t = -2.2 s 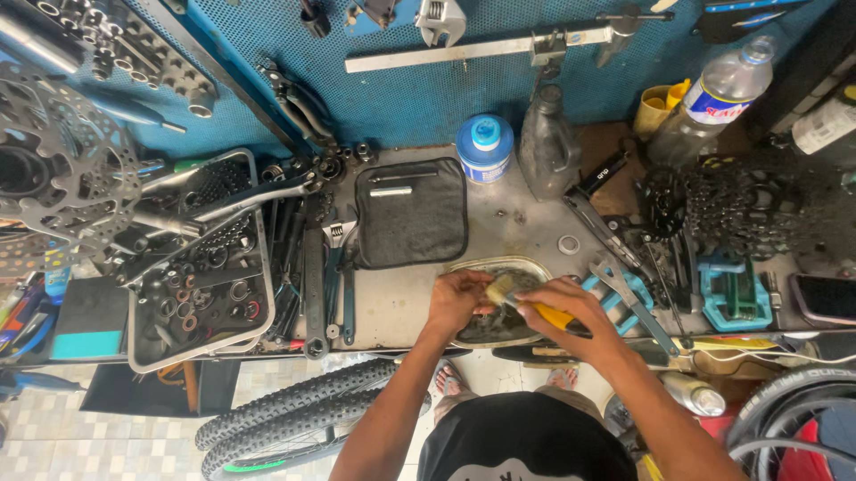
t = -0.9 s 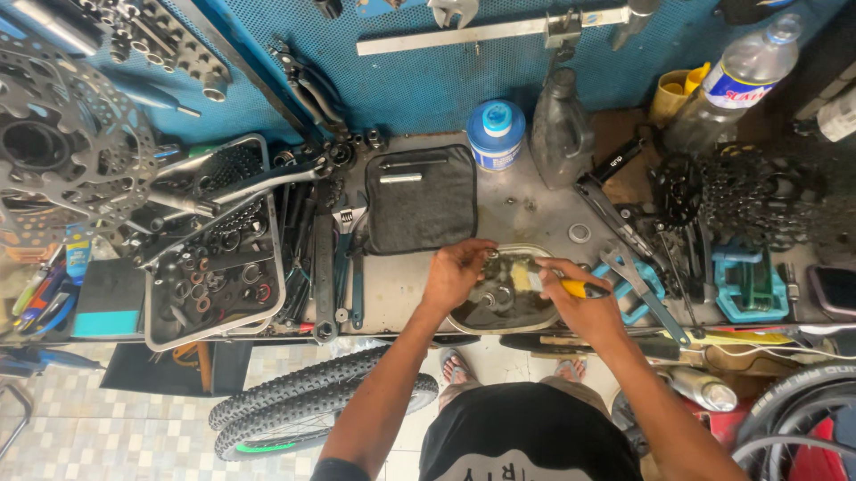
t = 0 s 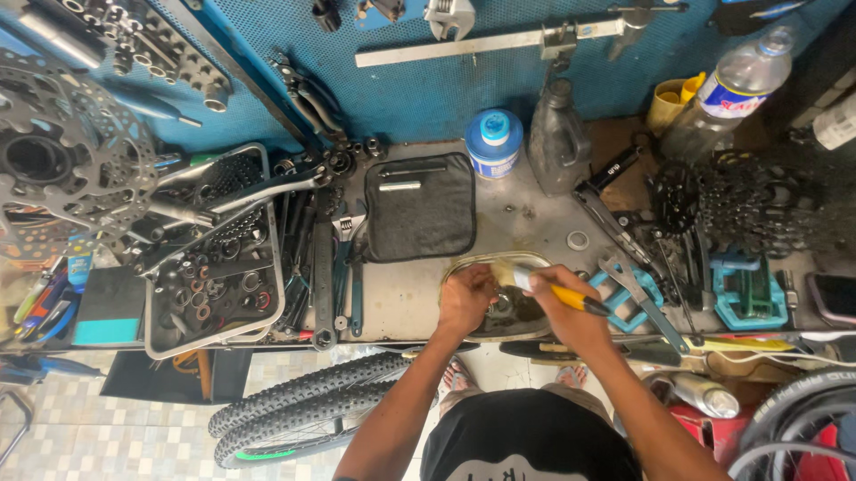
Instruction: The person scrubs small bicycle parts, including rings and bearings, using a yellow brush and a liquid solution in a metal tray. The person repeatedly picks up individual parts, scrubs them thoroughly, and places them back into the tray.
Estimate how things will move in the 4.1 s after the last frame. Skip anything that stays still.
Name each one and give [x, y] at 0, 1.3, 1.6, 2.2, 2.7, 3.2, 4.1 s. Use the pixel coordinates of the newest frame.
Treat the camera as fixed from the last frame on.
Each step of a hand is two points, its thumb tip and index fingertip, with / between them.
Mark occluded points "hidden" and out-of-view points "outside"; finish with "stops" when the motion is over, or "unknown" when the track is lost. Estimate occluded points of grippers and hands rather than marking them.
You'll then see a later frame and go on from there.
yellow-handled brush: [552, 290] [585, 324] [583, 327] [562, 308] [545, 304] [543, 309] [564, 312]
small dark bearing ring: [487, 278] [478, 208] [458, 161] [455, 179] stops
small metal cone nut: hidden hidden hidden hidden [454, 304] [477, 293] [492, 286]
left hand: [490, 284]/[490, 269] [482, 217]/[489, 212] [458, 165]/[461, 158] [464, 295]/[462, 282] [458, 314]/[456, 303] [480, 296]/[486, 280] [495, 296]/[491, 281]
right hand: [533, 283]/[530, 283] [569, 322]/[575, 302] [567, 327]/[571, 309] [548, 308]/[551, 293] [531, 309]/[535, 290] [522, 309]/[519, 299] [550, 314]/[556, 308]

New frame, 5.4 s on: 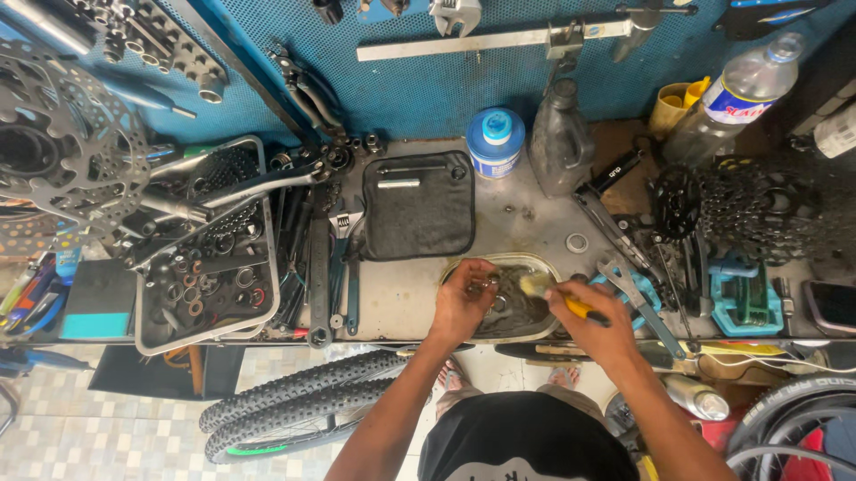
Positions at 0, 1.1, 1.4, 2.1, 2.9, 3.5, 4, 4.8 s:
yellow-handled brush: [566, 302] [551, 301] [547, 306] [557, 305] [553, 298] [554, 306] [546, 296] [549, 298]
small metal cone nut: [481, 283] [480, 284] [480, 286] [494, 291] [486, 288] [496, 298] [484, 283] [484, 275]
right hand: [552, 300]/[554, 287] [528, 296]/[525, 287] [529, 300]/[526, 289] [537, 300]/[537, 284] [531, 292]/[531, 290] [540, 307]/[542, 295] [525, 287]/[529, 280] [530, 287]/[534, 290]

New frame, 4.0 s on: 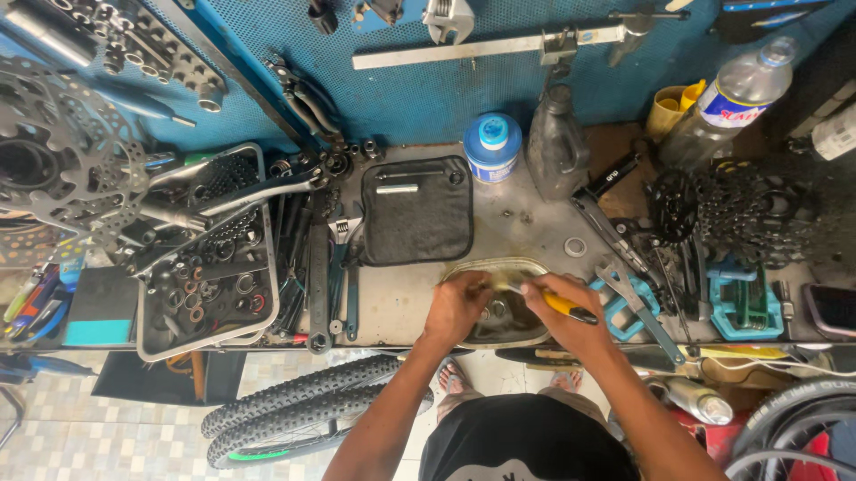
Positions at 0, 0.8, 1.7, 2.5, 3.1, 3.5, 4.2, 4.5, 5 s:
yellow-handled brush: [546, 298] [548, 300] [556, 305] [551, 303] [554, 309] [548, 305] [563, 306] [572, 315] [574, 321]
small metal cone nut: [484, 286] [484, 278] [487, 287] [487, 290] [491, 285] [480, 288] [496, 280] [502, 289] [444, 176]
left hand: [489, 291]/[484, 273] [487, 282]/[483, 278] [485, 288]/[484, 280] [490, 294]/[493, 278] [487, 296]/[490, 278] [488, 293]/[488, 264] [503, 288]/[509, 268] [502, 295]/[517, 268] [441, 178]/[446, 169]
right hand: [524, 290]/[528, 283] [530, 289]/[533, 293] [536, 289]/[539, 299] [532, 290]/[529, 295] [537, 305]/[544, 300] [529, 295]/[530, 297] [547, 298]/[552, 294] [555, 304]/[560, 303] [557, 309]/[562, 304]

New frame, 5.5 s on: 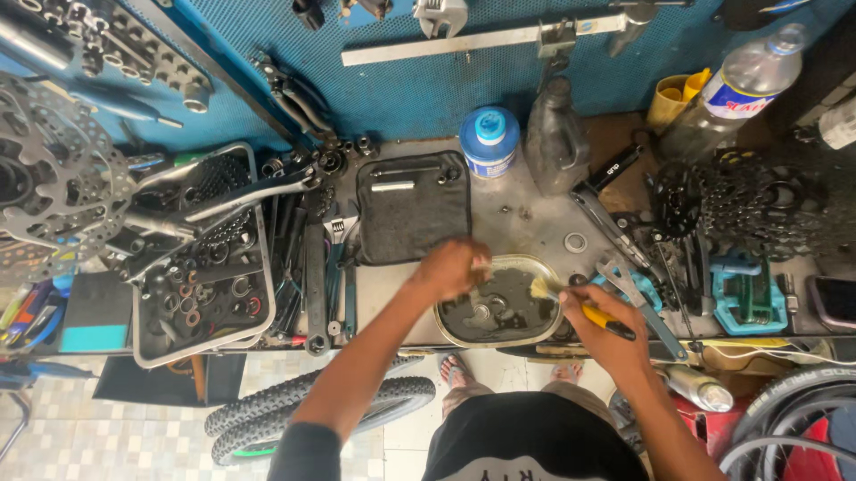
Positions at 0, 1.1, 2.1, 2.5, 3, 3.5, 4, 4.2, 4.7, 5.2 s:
yellow-handled brush: [582, 309] [548, 325] [561, 305] [570, 320] [536, 310] [542, 308] [540, 303] [541, 309] [566, 306] [545, 308]
thin silver ring: hidden [496, 318] [500, 286] [502, 291] [482, 297] [476, 298] [480, 299] [478, 300] [490, 299] [479, 296]
left hand: [482, 273]/[483, 265] [501, 339]/[493, 316] [494, 292]/[493, 274] [494, 288]/[498, 279] [479, 297]/[480, 287] [472, 300]/[478, 287] [486, 303]/[482, 281] [486, 300]/[483, 281] [487, 305]/[491, 289] [481, 302]/[483, 283]
right hand: [564, 299]/[568, 292] [535, 324]/[549, 312] [545, 298]/[545, 292] [554, 320]/[560, 305] [516, 310]/[516, 294] [529, 309]/[534, 298] [515, 298]/[518, 290] [517, 301]/[515, 291] [545, 299]/[549, 296] [526, 302]/[524, 299]

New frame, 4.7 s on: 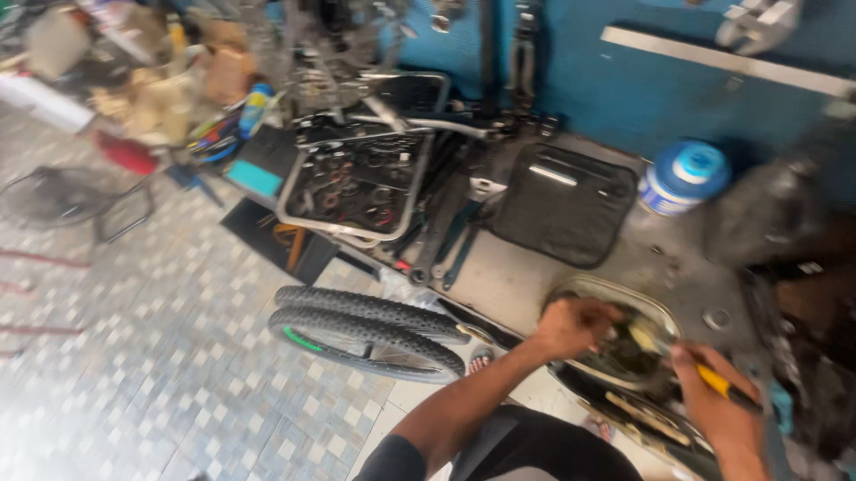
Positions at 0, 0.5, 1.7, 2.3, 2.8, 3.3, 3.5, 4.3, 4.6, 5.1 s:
yellow-handled brush: [695, 370] [680, 360] [709, 389] [702, 379] [685, 364] [672, 356] [670, 355] [683, 354] [696, 367] [670, 354]
small metal ring: hidden hidden hidden [580, 332] [598, 313] [597, 300] [597, 314] [605, 312] [600, 312] [594, 304]
left hand: [608, 325]/[618, 313] [603, 320]/[613, 303] [580, 321]/[584, 315] [572, 342]/[580, 321] [592, 327]/[605, 306] [591, 312]/[596, 302] [594, 313]/[604, 308] [605, 317]/[614, 302] [587, 314]/[603, 303] [588, 314]/[598, 290]
right hand: [677, 351]/[678, 351] [664, 343]/[657, 340] [693, 373]/[696, 366] [676, 379]/[689, 352] [670, 339]/[652, 333] [652, 339]/[656, 329] [651, 342]/[654, 330] [665, 337]/[666, 325] [676, 355]/[677, 351] [658, 334]/[648, 333]

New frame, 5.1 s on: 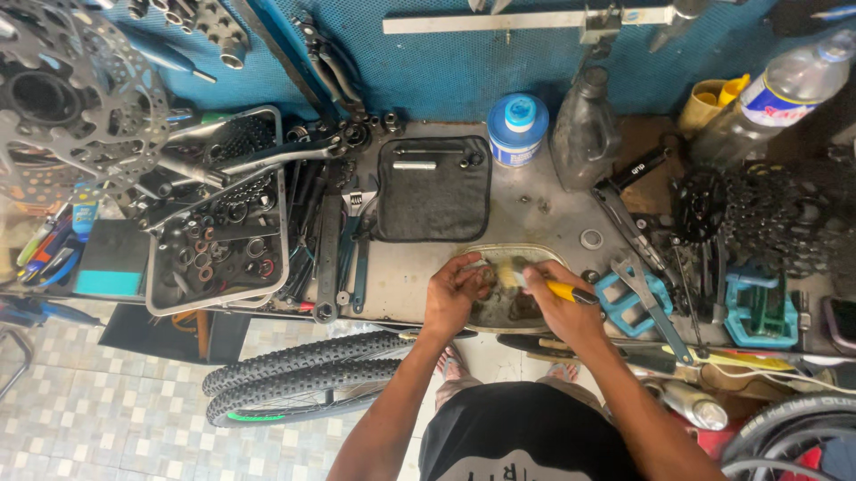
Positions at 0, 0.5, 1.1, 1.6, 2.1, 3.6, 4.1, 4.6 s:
yellow-handled brush: [548, 286] [556, 280] [592, 284] [579, 288] [575, 283] [576, 292] [588, 285] [581, 286]
round caged ball bearing: hidden hidden [526, 275] [516, 271] [514, 271] [502, 271] [504, 265] [506, 279]
left hand: [479, 280]/[479, 255] [477, 286]/[483, 273] [526, 303]/[537, 279] [505, 275]/[512, 260] [515, 277]/[514, 263] [501, 273]/[509, 259] [490, 268]/[496, 258] [493, 266]/[507, 261]
right hand: [531, 273]/[528, 275] [535, 274]/[534, 266] [567, 274]/[568, 267] [561, 283]/[561, 276] [555, 267]/[552, 274] [554, 277]/[546, 290] [567, 273]/[565, 278] [562, 278]/[566, 274]

